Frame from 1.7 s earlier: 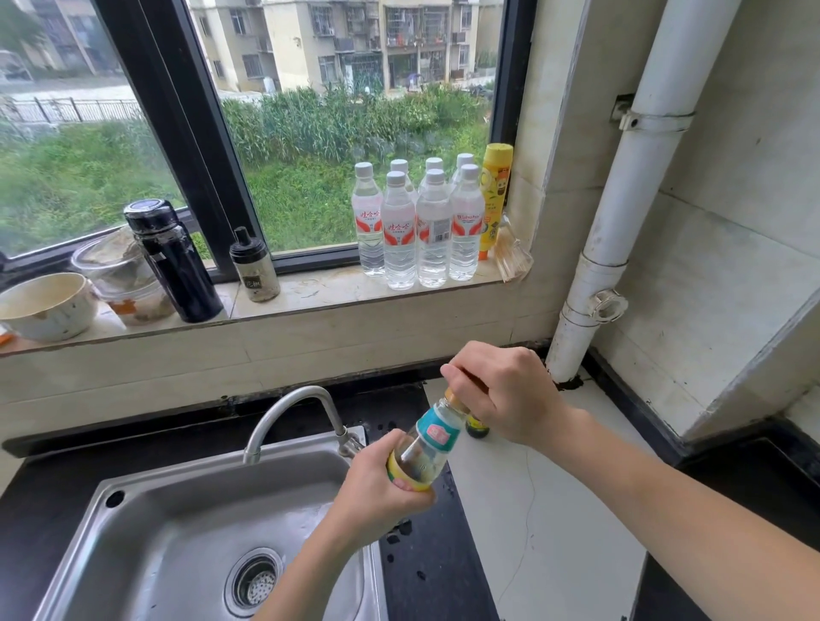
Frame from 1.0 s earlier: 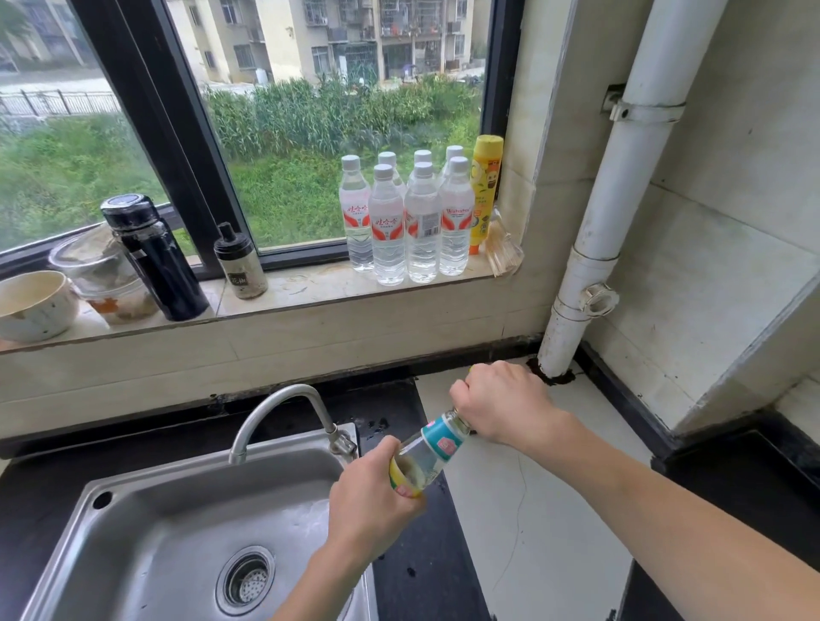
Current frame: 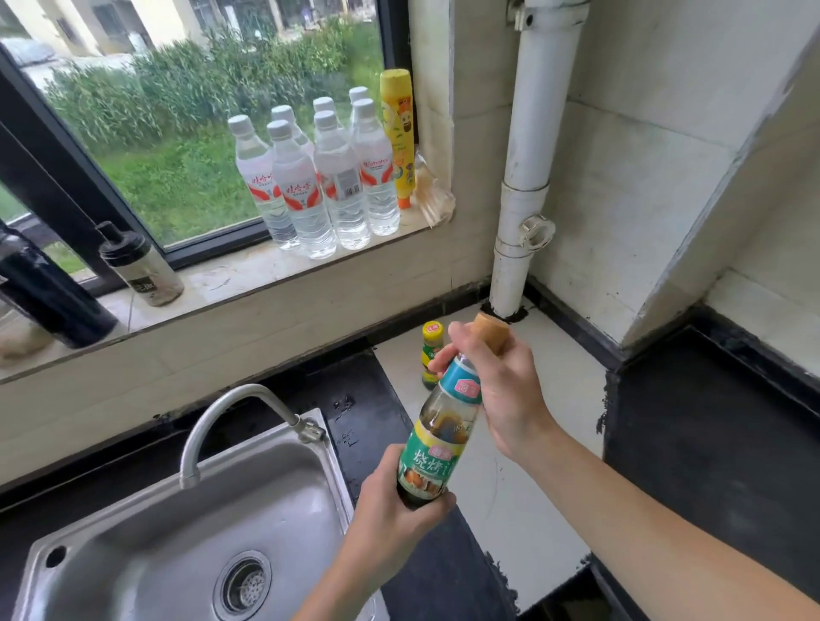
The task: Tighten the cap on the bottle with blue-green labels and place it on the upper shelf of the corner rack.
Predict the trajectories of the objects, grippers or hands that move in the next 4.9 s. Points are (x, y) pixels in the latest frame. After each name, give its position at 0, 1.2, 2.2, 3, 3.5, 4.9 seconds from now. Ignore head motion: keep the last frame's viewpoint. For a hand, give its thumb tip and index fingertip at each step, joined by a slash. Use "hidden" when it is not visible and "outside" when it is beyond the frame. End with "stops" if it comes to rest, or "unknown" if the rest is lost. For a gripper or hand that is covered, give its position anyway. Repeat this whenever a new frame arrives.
left hand: (452, 500)/(431, 476) outside unknown

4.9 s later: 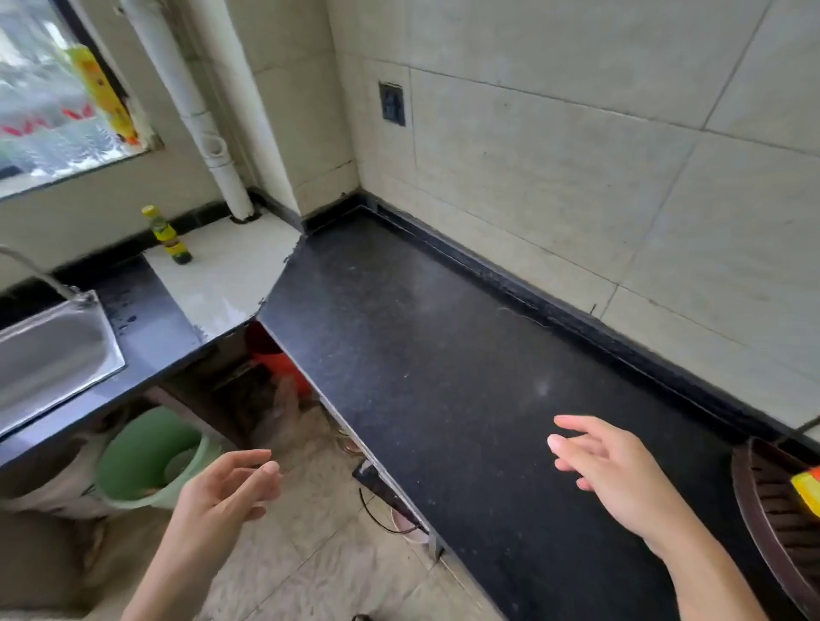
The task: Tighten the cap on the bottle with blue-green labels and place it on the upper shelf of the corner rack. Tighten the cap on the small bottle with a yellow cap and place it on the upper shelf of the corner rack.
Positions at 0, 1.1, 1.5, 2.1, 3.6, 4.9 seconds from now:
small sauce bottle with yellow cap: (167, 236) (167, 236) (167, 236) (167, 236) (94, 231) (98, 253)
left hand: (274, 471)/(280, 466) (3, 342)/(5, 344) outside (1, 272)/(1, 271) (44, 222)/(38, 217) (43, 239)/(36, 236)
right hand: (553, 441)/(549, 421) (145, 275)/(154, 268) (102, 246)/(114, 242) (123, 213)/(138, 210) outside (13, 171)/(29, 178)

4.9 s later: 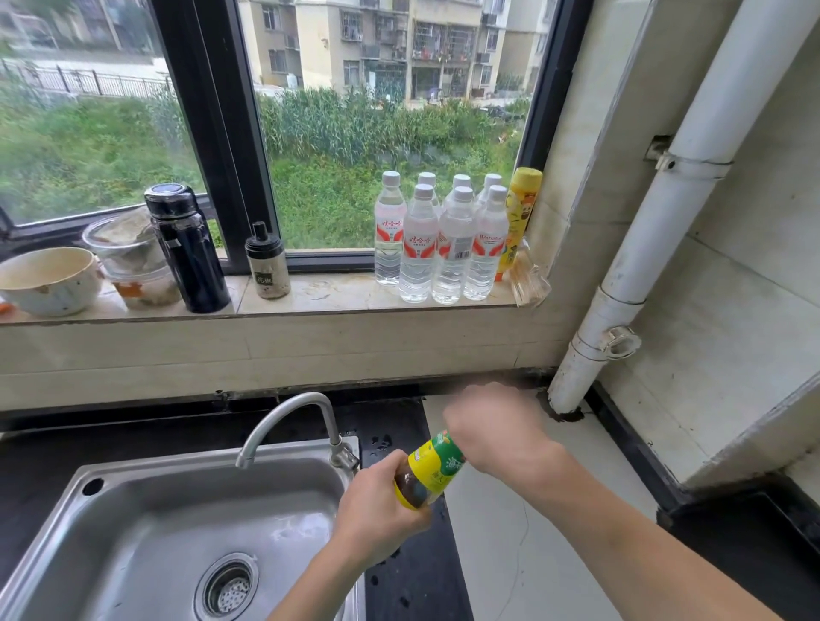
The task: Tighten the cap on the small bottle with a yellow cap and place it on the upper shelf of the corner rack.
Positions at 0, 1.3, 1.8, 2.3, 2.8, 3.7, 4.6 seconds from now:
small sauce bottle with yellow cap: (432, 466) (427, 455) (434, 462) (425, 474) (461, 535) outside hidden
left hand: (424, 509)/(413, 486) (425, 515)/(417, 486) (434, 520)/(424, 492) (407, 533)/(400, 506) (435, 599)/(411, 572) unknown
right hand: (450, 387)/(464, 405) (428, 392)/(443, 404) (431, 404)/(450, 416) (407, 420)/(426, 429) (441, 485)/(459, 497) unknown

